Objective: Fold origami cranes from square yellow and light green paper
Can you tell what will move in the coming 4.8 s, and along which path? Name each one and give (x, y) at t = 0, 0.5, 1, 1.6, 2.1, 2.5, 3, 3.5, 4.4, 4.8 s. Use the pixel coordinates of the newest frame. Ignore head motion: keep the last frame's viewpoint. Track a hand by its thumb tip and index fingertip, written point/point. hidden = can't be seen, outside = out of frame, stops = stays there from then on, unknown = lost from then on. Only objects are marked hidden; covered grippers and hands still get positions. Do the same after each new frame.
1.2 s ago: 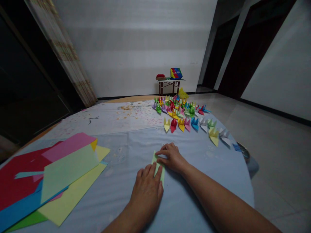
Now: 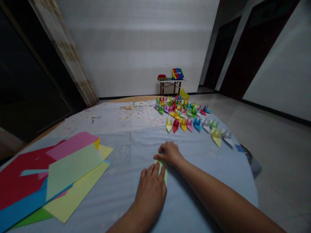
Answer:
folded light green origami paper: (161, 166) (162, 166) (161, 167) (160, 167) (161, 166) (160, 166) (160, 166) (160, 164) (161, 164) (156, 162)
left hand: (164, 182)/(166, 167) (164, 181)/(166, 167) (164, 182)/(166, 167) (165, 187)/(165, 172) (166, 186)/(166, 173) (166, 187)/(167, 174) (165, 187)/(167, 173) (167, 187)/(168, 171) (164, 176)/(157, 158) (154, 162)/(148, 152)
right hand: (155, 157)/(160, 154) (159, 144)/(162, 146) (155, 153)/(160, 151) (153, 160)/(160, 153) (154, 158)/(160, 152) (157, 145)/(161, 146) (159, 163)/(163, 156) (156, 153)/(162, 151) (160, 150)/(163, 160) (160, 153)/(157, 156)

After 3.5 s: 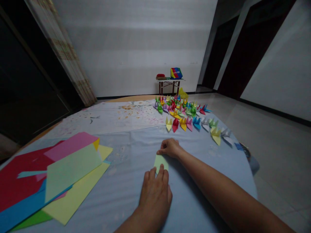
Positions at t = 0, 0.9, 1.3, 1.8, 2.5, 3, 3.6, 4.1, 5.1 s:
folded light green origami paper: (161, 164) (161, 163) (155, 162) (154, 164) (154, 165) (157, 162) (154, 160) (154, 161) (156, 159)
left hand: (168, 186)/(169, 170) (165, 175)/(158, 157) (155, 162)/(149, 151) (153, 157)/(149, 153) (151, 163)/(149, 157) (154, 169)/(157, 153) (150, 162)/(151, 151) (150, 155)/(153, 151) (156, 165)/(154, 150)
right hand: (157, 152)/(162, 151) (161, 150)/(164, 159) (161, 153)/(158, 155) (158, 162)/(155, 158) (158, 165)/(162, 165) (163, 159)/(159, 158) (162, 166)/(158, 163) (160, 167)/(159, 166) (162, 165)/(163, 162)

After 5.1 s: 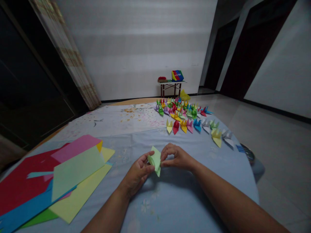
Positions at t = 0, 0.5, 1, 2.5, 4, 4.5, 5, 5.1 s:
left hand: (155, 167)/(154, 152) (157, 172)/(155, 153) (162, 176)/(155, 152) (154, 163)/(151, 152) (153, 162)/(153, 154) (155, 159)/(154, 155) (152, 157)/(151, 155) (152, 157)/(151, 155)
right hand: (161, 167)/(162, 164) (161, 167)/(163, 163) (161, 159)/(163, 159) (160, 161)/(154, 158) (160, 157)/(160, 159) (159, 157)/(159, 159) (159, 152)/(155, 158) (158, 153)/(154, 157)

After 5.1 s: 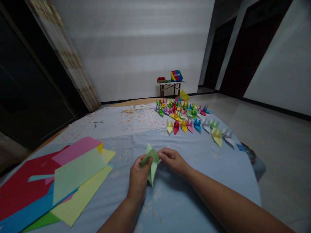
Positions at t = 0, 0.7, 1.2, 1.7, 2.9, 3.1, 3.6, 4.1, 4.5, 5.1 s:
folded light green origami paper: (152, 163) (154, 169) (154, 168) (155, 169) (158, 172) (159, 172) (158, 172) (159, 173) (159, 173) (156, 171)
left hand: (153, 158)/(152, 155) (152, 157)/(157, 159) (160, 164)/(158, 159) (161, 166)/(159, 161) (164, 167)/(162, 163) (164, 168)/(162, 164) (164, 169)/(162, 164) (165, 170)/(163, 166) (166, 170)/(163, 166) (162, 166)/(159, 160)
right hand: (158, 154)/(155, 158) (157, 162)/(158, 162) (158, 159)/(159, 160) (159, 157)/(158, 155) (160, 155)/(159, 156) (160, 154)/(160, 155) (161, 154)/(161, 154) (161, 153)/(161, 155) (161, 152)/(162, 155) (158, 156)/(159, 154)

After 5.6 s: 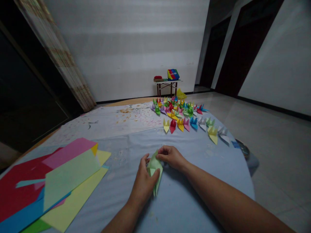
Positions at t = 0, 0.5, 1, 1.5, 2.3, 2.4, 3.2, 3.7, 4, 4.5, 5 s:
folded light green origami paper: (155, 171) (156, 167) (157, 167) (157, 166) (157, 166) (157, 166) (156, 162) (155, 163) (155, 164) (155, 167) (156, 167)
left hand: (158, 168)/(149, 154) (166, 181)/(166, 173) (169, 181)/(167, 169) (170, 178)/(168, 168) (152, 161)/(153, 157) (153, 161)/(153, 156) (153, 161)/(149, 155) (154, 162)/(148, 155) (154, 162)/(146, 157) (152, 167)/(153, 166) (154, 168)/(155, 167)

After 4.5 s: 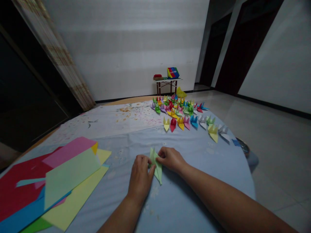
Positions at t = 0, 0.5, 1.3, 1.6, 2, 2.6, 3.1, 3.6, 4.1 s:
left hand: (153, 165)/(153, 164) (155, 167)/(156, 166) (154, 167)/(157, 160) (154, 167)/(156, 161) (154, 167)/(156, 161) stops
right hand: (158, 160)/(159, 158) (156, 161)/(154, 158) (156, 159)/(153, 153) (157, 158)/(152, 151) (156, 154)/(151, 149) (153, 150)/(150, 149) (151, 147)/(152, 149) (150, 149)/(151, 149) (151, 150)/(153, 149)

